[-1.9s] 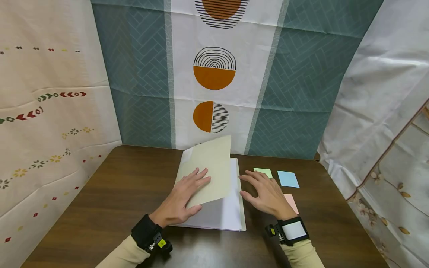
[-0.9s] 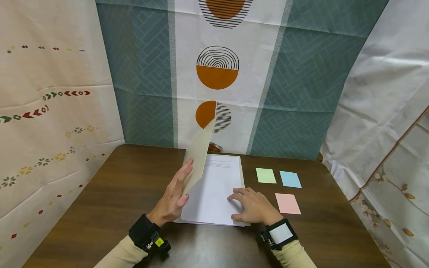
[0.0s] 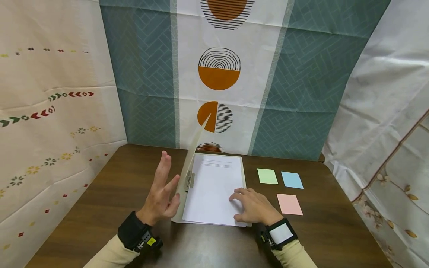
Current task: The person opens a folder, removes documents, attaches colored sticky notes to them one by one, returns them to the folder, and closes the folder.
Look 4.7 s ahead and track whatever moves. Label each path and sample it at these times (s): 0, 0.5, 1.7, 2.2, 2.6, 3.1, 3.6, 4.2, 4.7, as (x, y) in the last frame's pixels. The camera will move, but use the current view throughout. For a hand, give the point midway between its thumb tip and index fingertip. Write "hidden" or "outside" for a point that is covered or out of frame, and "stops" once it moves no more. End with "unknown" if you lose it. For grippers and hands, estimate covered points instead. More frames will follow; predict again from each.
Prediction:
cream folder with metal clip: (189, 165) (187, 166) (174, 171) (175, 174) (175, 175) (177, 177) stops
left hand: (175, 183) (182, 184) (148, 176) (148, 178) (150, 187) (157, 195) (160, 198) (162, 201) (167, 199)

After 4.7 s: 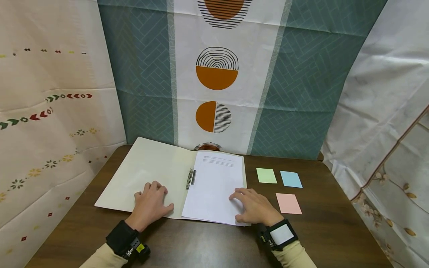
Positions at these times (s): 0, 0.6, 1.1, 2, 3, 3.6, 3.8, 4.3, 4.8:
left hand: (166, 200) (179, 200) (186, 201) (190, 203) stops
right hand: (232, 210) (232, 210) (236, 209) (235, 204) (208, 192) (189, 187) (187, 186) (189, 183) (191, 185)

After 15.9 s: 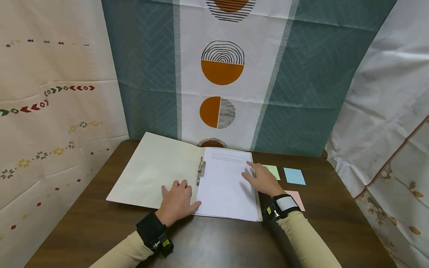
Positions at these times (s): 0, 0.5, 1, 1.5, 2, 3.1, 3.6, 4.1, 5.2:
stack of white documents: (227, 183) (227, 183) (227, 182) (225, 182) (222, 177) (221, 174) (222, 174) (227, 177) (241, 176)
right hand: (243, 168) (250, 163) (250, 165) (248, 168) (237, 169) (235, 162) (235, 161) (238, 167) (255, 172)

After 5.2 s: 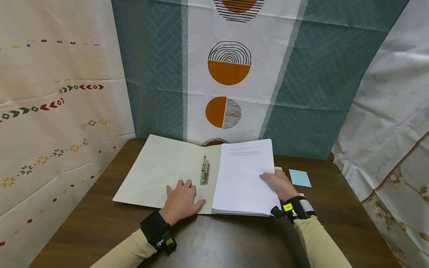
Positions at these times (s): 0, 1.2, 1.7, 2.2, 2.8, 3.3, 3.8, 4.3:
cream folder with metal clip: (192, 175) (179, 172) (168, 170) stops
stack of white documents: (246, 177) (260, 178) (266, 178) (264, 180) (246, 196) (237, 196) (234, 198) (233, 199)
left hand: (197, 200) (181, 197) (168, 195) stops
right hand: (260, 173) (274, 175) (279, 175) (278, 177) (261, 190) (251, 191) (247, 193) (260, 191)

